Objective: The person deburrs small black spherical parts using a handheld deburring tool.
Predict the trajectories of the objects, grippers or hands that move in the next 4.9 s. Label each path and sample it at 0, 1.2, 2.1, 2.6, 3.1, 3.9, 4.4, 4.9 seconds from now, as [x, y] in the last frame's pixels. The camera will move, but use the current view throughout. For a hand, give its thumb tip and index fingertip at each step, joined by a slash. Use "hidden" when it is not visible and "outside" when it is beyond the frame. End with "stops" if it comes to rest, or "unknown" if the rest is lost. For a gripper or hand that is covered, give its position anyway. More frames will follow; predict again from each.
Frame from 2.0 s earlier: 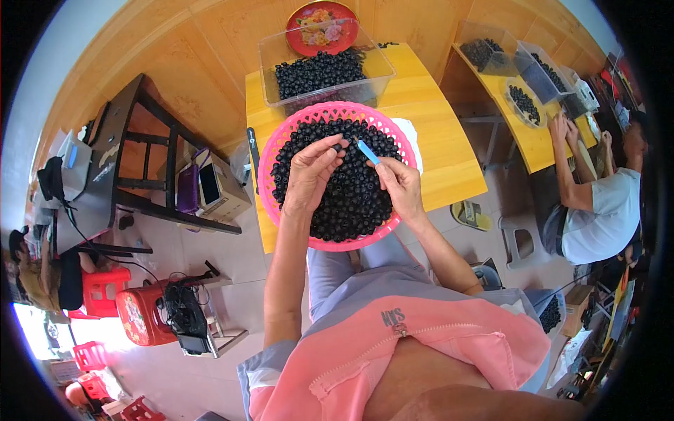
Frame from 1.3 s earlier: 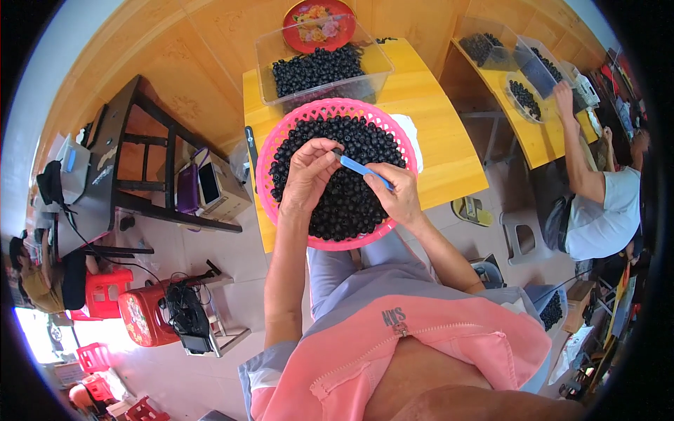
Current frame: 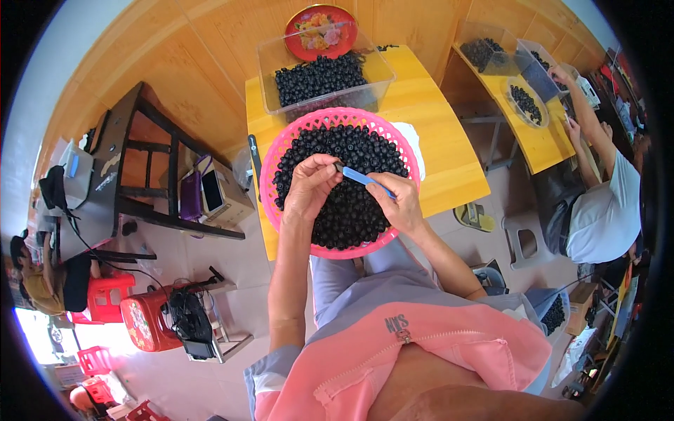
blue deburring tool: [365, 180] [367, 153] [419, 153] [414, 157] [407, 161] [377, 175] stops
small black bead: [338, 166] [355, 184] hidden hidden hidden hidden hidden hidden
small black bead: hidden hidden hidden hidden [367, 152] [350, 156] stops
left hand: [331, 166]/[332, 159] [348, 187]/[346, 178] [335, 92]/[335, 79] [370, 163]/[378, 156] [365, 158]/[365, 148] [342, 156]/[347, 148] [342, 156]/[344, 147] [341, 157]/[342, 151]
right hand: [371, 185]/[370, 180] [361, 176]/[359, 178] [408, 167]/[406, 165] [403, 171]/[401, 167] [399, 172]/[396, 167] [382, 180]/[378, 172] stops

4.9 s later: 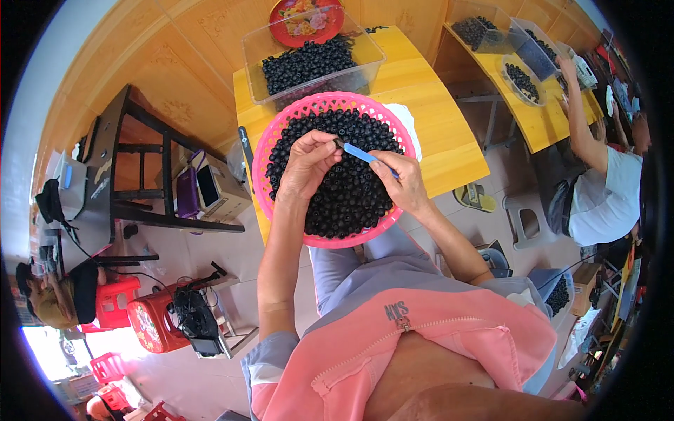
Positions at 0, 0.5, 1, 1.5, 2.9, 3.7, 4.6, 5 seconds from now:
blue deburring tool: [368, 158] [359, 152] [367, 155] [364, 157] [364, 156] [369, 145] [390, 134] [408, 136]
small black bead: [338, 142] [333, 144] [332, 137] [336, 138] [335, 139] [326, 134] [309, 94] hidden
left hand: [331, 143]/[331, 138] [329, 145]/[325, 141] [324, 138]/[323, 133] [326, 140]/[328, 134] [327, 139]/[327, 133] [318, 137]/[319, 125] [301, 81]/[313, 79] [318, 50]/[318, 41]
right hand: [375, 162]/[371, 156] [367, 158]/[365, 156] [372, 159]/[370, 155] [370, 162]/[369, 156] [370, 162]/[369, 156] [375, 154]/[372, 153] [395, 145]/[382, 142] [413, 142]/[394, 138]

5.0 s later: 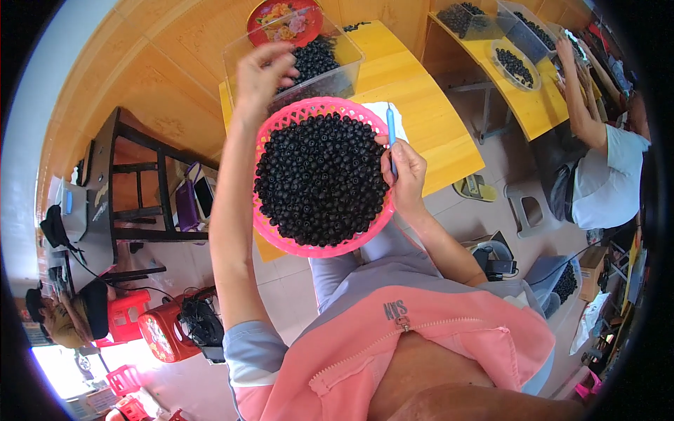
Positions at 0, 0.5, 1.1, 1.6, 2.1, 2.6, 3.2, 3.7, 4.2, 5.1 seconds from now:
blue deburring tool: [392, 138] [392, 138] [361, 142] [352, 152] [350, 157] [350, 158] [349, 161] [349, 161] [353, 152] [348, 161]
small black bead: hidden hidden [321, 135] [319, 137] [319, 141] [320, 142] [320, 143] [319, 145] [307, 141] [316, 144]
left hand: [291, 58]/[291, 49] [370, 146]/[369, 138] [317, 140]/[320, 126] [314, 141]/[314, 130] [316, 145]/[313, 134] [313, 144]/[312, 136] [313, 148]/[311, 138] [313, 149]/[312, 140] [301, 147]/[296, 139] [314, 150]/[307, 139]
right hand: [396, 144]/[378, 141] [397, 143]/[379, 140] [370, 153]/[358, 152] [359, 159]/[354, 159] [355, 163]/[354, 161] [356, 164]/[355, 161] [355, 166]/[354, 160] [354, 166]/[353, 160] [357, 161]/[355, 159] [352, 166]/[353, 159]

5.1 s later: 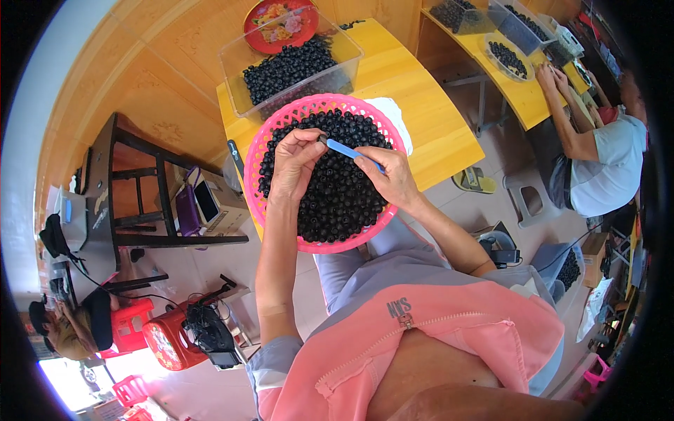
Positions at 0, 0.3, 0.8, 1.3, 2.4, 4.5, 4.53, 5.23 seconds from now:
blue deburring tool: [353, 155] [353, 147] [355, 144] [355, 143] [398, 129] [358, 154] [359, 154] [352, 151]
left hand: [320, 145]/[312, 135] [314, 148]/[310, 140] [307, 141]/[305, 132] [305, 136]/[309, 123] [317, 86]/[317, 81] [319, 137]/[320, 131] [319, 137]/[320, 132] [315, 138]/[312, 135]
right hand: [358, 160]/[357, 153] [359, 155]/[359, 151] [361, 151]/[359, 150] [362, 151]/[359, 150] [404, 134]/[385, 130] [364, 158]/[363, 154] [364, 158]/[363, 154] [358, 156]/[356, 155]

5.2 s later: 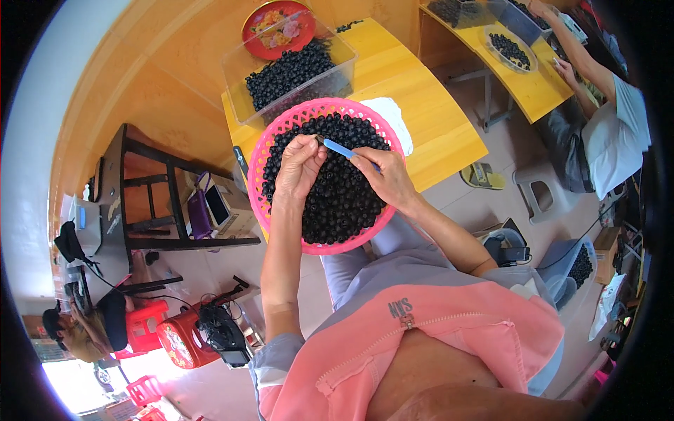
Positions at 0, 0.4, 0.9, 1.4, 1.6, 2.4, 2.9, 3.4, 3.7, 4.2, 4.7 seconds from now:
blue deburring tool: [349, 154] [352, 142] [352, 156] [352, 156] [352, 156] [353, 148] [352, 157] [353, 166] [349, 174] [348, 177] [361, 161]
small black bead: [318, 139] [319, 140] [318, 138] [318, 138] [318, 139] [322, 140] [319, 143] [316, 161] [313, 167] [313, 171] [302, 171]
left hand: [312, 142]/[310, 139] [313, 141]/[311, 136] [309, 140]/[310, 134] [309, 140]/[308, 135] [309, 141]/[308, 135] [313, 142]/[314, 138] [309, 142]/[313, 136] [305, 157]/[310, 151] [303, 164]/[306, 159] [303, 167]/[306, 162] [293, 174]/[296, 164]
right hand: [355, 158]/[354, 156] [359, 150]/[356, 152] [356, 159]/[355, 156] [356, 160]/[355, 157] [356, 160]/[355, 157] [359, 152]/[356, 151] [356, 162]/[358, 157] [361, 172]/[357, 163] [359, 179]/[355, 170] [359, 182]/[355, 173] [367, 167]/[365, 159]

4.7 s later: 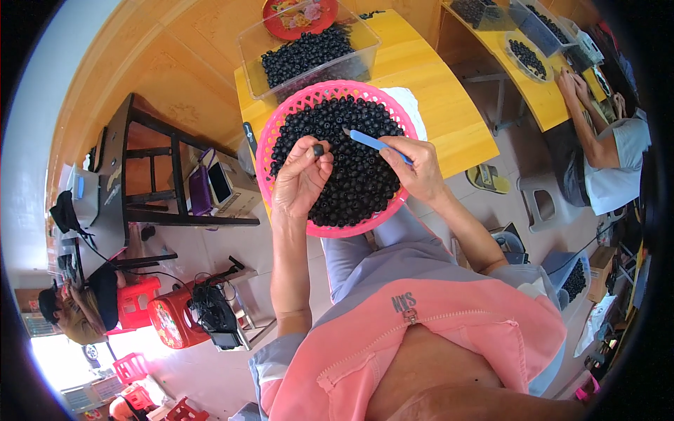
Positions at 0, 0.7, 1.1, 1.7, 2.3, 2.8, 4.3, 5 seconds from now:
blue deburring tool: [378, 145] [406, 126] [417, 122] [416, 126] [367, 157] [360, 159] [362, 155] [356, 156]
small black bead: [318, 149] [287, 94] hidden hidden hidden hidden hidden hidden
left hand: [308, 152]/[312, 141] [272, 89]/[278, 88] [325, 71]/[327, 66] [394, 145]/[391, 135] [318, 150]/[317, 137] [320, 150]/[320, 140] [317, 153]/[318, 148] [308, 152]/[312, 143]
right hand: [384, 152]/[383, 144] [411, 134]/[404, 128] [423, 133]/[417, 129] [422, 135]/[416, 130] [373, 161]/[372, 154] [367, 166]/[367, 159] [371, 160]/[371, 152] [366, 162]/[365, 154]

